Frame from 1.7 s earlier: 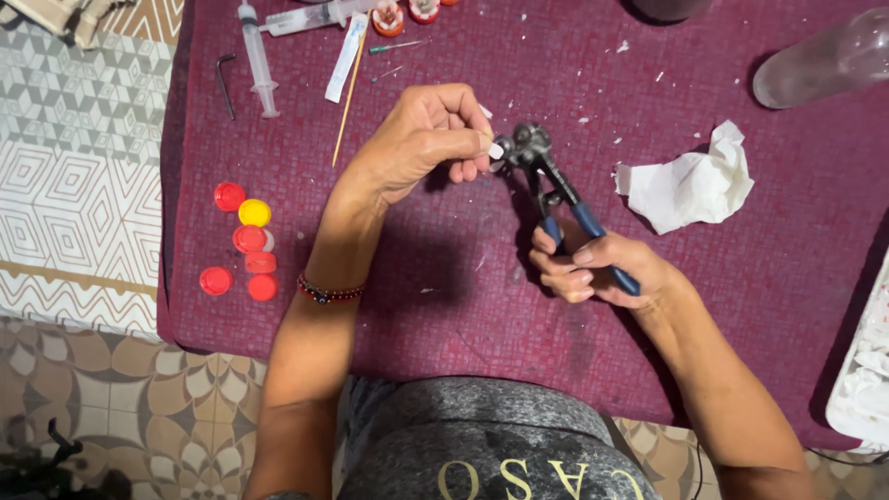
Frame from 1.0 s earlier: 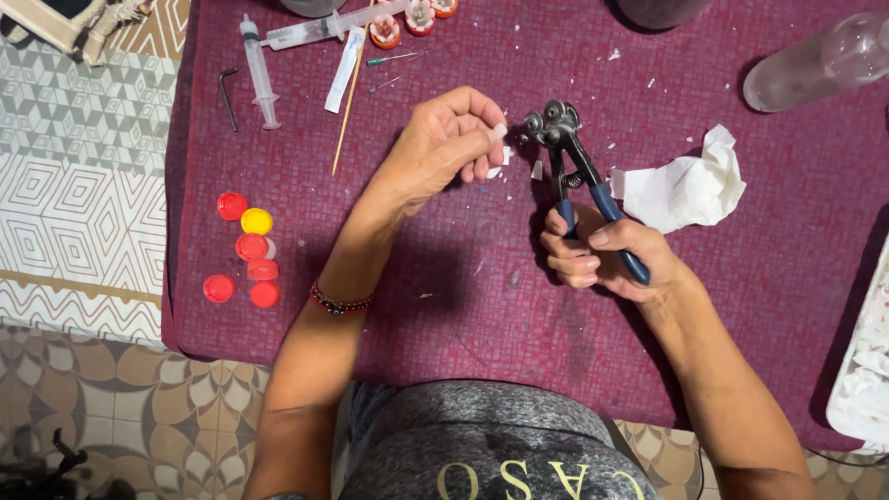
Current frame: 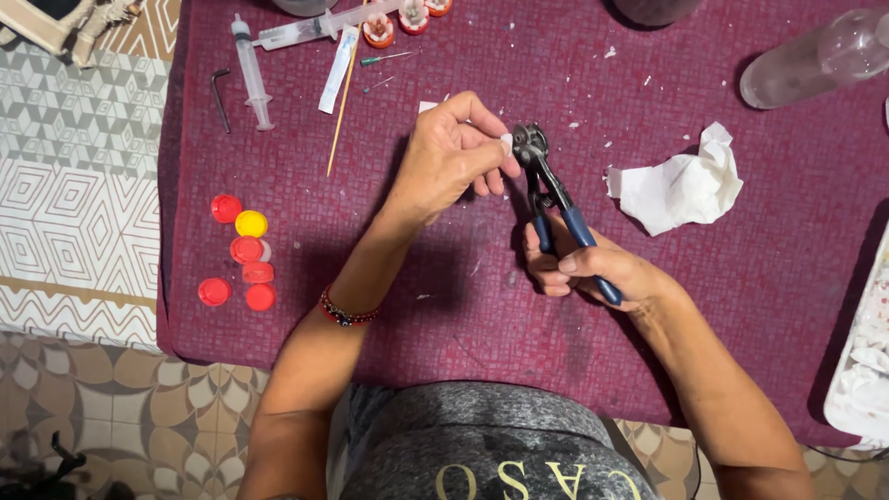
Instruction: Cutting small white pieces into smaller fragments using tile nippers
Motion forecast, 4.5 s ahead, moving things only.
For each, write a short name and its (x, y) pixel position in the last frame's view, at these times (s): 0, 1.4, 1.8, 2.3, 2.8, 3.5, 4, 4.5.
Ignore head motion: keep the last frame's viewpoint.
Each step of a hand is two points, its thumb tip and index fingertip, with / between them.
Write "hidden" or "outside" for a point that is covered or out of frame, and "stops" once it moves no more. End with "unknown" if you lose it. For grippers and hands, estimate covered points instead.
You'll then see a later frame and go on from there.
blue-handled tile nippers: (551, 203) (548, 207) (545, 210) (544, 209) (542, 205) (594, 165) (608, 99) (614, 98)
small white tile piece: (507, 143) (508, 149) (506, 151) (505, 151) (504, 151) (514, 144) (525, 163) (530, 169)
left hand: (511, 148)/(500, 143) (506, 155)/(509, 137) (507, 156)/(507, 140) (506, 154)/(505, 141) (505, 154)/(504, 142) (515, 157)/(514, 139) (518, 175)/(520, 152) (530, 183)/(539, 144)
right hand: (561, 271)/(534, 248) (559, 273)/(524, 252) (548, 275)/(521, 253) (547, 276)/(524, 249) (541, 273)/(527, 251) (560, 235)/(560, 214) (519, 169)/(559, 140) (533, 168)/(562, 140)

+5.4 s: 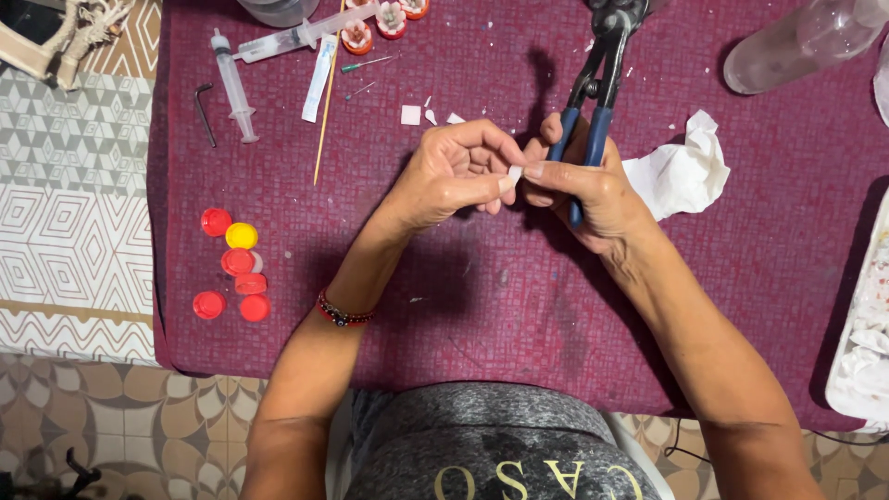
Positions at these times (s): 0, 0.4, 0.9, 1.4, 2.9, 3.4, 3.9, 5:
blue-handled tile nippers: (596, 92) (596, 90) (600, 92) (610, 91) (541, 194) (544, 188) (539, 195) (537, 195)
small white tile piece: (514, 174) (510, 170) (504, 144) (503, 141) (493, 131) (501, 137) (498, 132) (497, 129)
left hand: (513, 185)/(525, 156) (511, 178)/(520, 152) (507, 164)/(510, 128) (504, 157)/(506, 128) (493, 138)/(492, 121) (500, 143)/(499, 129) (497, 136)/(493, 125) (496, 135)/(493, 124)
right hand: (520, 172)/(544, 135) (524, 173)/(547, 135) (526, 165)/(554, 131) (529, 153)/(562, 124) (558, 263)/(513, 245) (560, 259)/(519, 240) (559, 270)/(509, 244) (538, 270)/(515, 246)

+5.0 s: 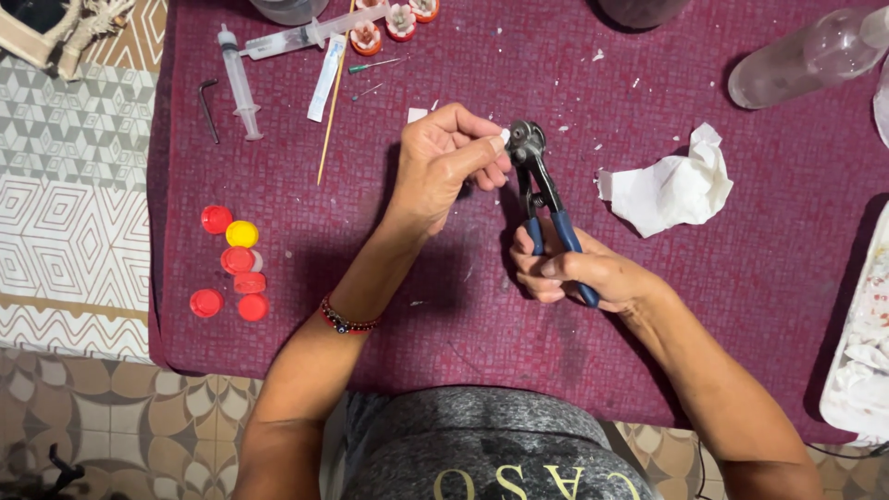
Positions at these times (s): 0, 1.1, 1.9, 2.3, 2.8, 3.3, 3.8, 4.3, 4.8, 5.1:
blue-handled tile nippers: (543, 203) (546, 204) (571, 177) (663, 148) (653, 147) (652, 147) (639, 147) (565, 187) (550, 204) (548, 206)
small white tile piece: (504, 136) (504, 142) (498, 121) (545, 189) (560, 212) (564, 212) (538, 166) (502, 144) (498, 153) (497, 152)
left hand: (503, 142)/(501, 130) (500, 146)/(500, 135) (499, 133)/(508, 103) (540, 198)/(542, 167) (556, 220)/(562, 203) (560, 221)/(569, 202) (535, 176)/(540, 155) (499, 145)/(501, 132) (492, 152)/(495, 138) (494, 150)/(495, 137)
right hand: (542, 278)/(519, 253) (550, 274)/(523, 255) (593, 250)/(534, 223) (566, 203)/(596, 177) (563, 209)/(598, 183) (570, 209)/(596, 182) (589, 211)/(590, 179) (569, 262)/(539, 228) (583, 279)/(525, 263) (580, 281)/(523, 262)

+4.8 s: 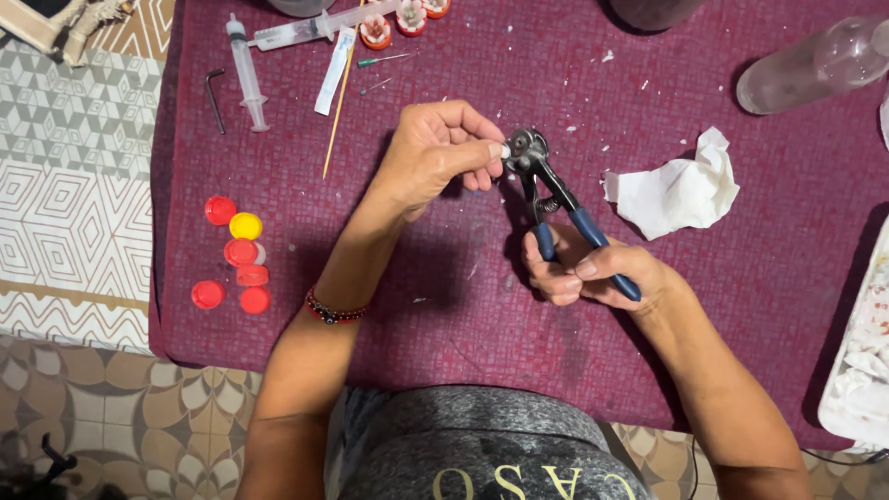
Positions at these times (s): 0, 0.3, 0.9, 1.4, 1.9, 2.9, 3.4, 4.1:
right hand: (589, 280)/(531, 263) (586, 282)/(529, 262) (573, 277)/(531, 259) (576, 286)/(536, 259) (556, 278)/(546, 259) (594, 283)/(530, 262) (593, 295)/(532, 266) (585, 284)/(535, 266)

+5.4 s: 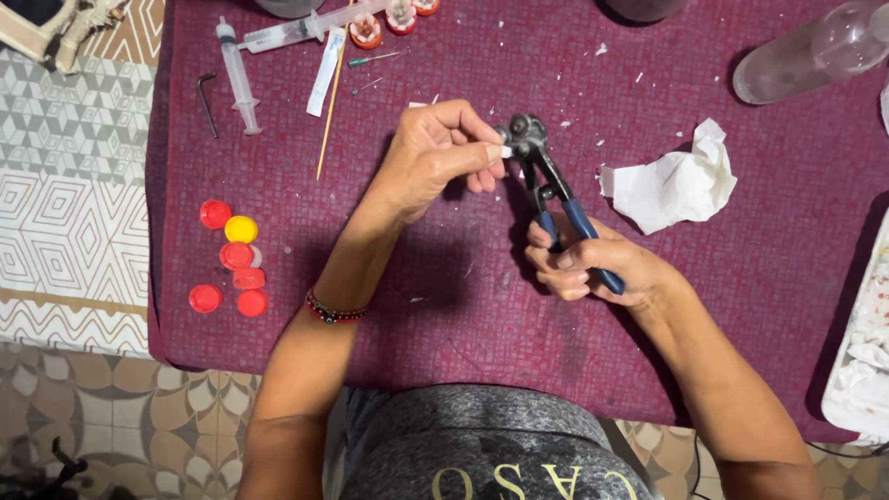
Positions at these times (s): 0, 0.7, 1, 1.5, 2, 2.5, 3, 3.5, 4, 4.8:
blue-handled tile nippers: (553, 194) (622, 110) (654, 117) (658, 113) (659, 105) (657, 107) (656, 106) (661, 108) (659, 109) (653, 108)
small white tile piece: (506, 151) (531, 145) (539, 150) (543, 154) (545, 155) (544, 157) (547, 161) (549, 162) (547, 164) (534, 150)
left hand: (501, 150)/(504, 138) (521, 152)/(530, 155) (531, 155)/(536, 159) (533, 167)/(537, 164) (534, 170)/(535, 166) (536, 165)/(534, 168) (538, 168)/(540, 173) (540, 169)/(540, 176) (540, 169)/(537, 178) (527, 155)/(527, 166)
right hand: (562, 269)/(541, 247) (528, 171)/(569, 143) (540, 162)/(580, 143) (553, 156)/(591, 139) (562, 153)/(597, 131) (553, 159)/(593, 137) (557, 161)/(592, 140) (557, 162)/(589, 135) (554, 163)/(588, 137) (549, 166)/(584, 138)

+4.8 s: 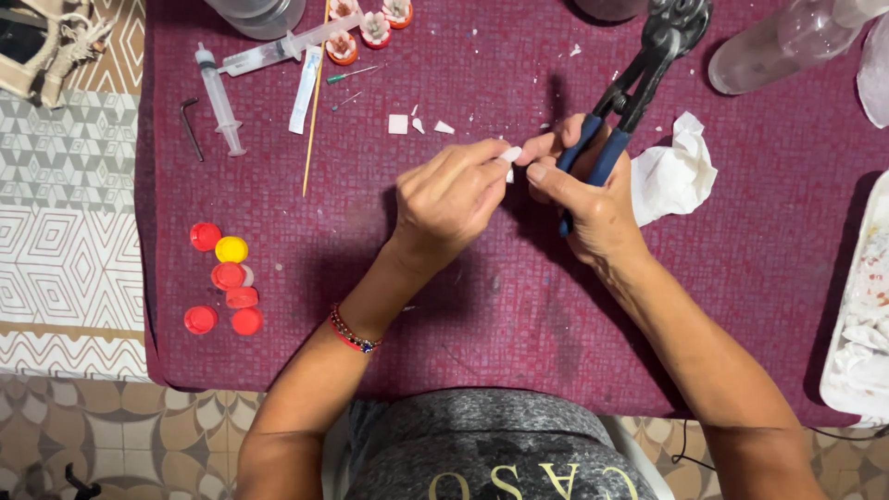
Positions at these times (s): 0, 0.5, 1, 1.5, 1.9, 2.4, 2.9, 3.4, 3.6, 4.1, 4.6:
blue-handled tile nippers: (625, 106) (625, 100) (595, 99) (550, 138) (538, 170) (543, 167) (536, 180) (524, 194) (522, 193) (519, 194) (515, 197)
small white tile piece: (511, 154) (526, 167) (506, 155) (476, 128) (462, 128) (450, 124) (468, 129) (469, 133) stops
left hand: (503, 160)/(504, 171) (494, 162)/(513, 122) (500, 162)/(516, 135) (474, 138)/(483, 105) (467, 135)/(463, 114) (455, 134)/(450, 109) (471, 138)/(468, 113) (474, 143)/(467, 121) stops
right hand: (528, 169)/(561, 139) (534, 162)/(570, 135) (537, 174)/(552, 145) (538, 215)/(526, 191) (547, 241)/(523, 215) (548, 241)/(526, 215) (543, 250)/(517, 224) (542, 266)/(508, 242) (544, 267)/(506, 246) (534, 261)/(508, 247) (520, 256)/(507, 247)

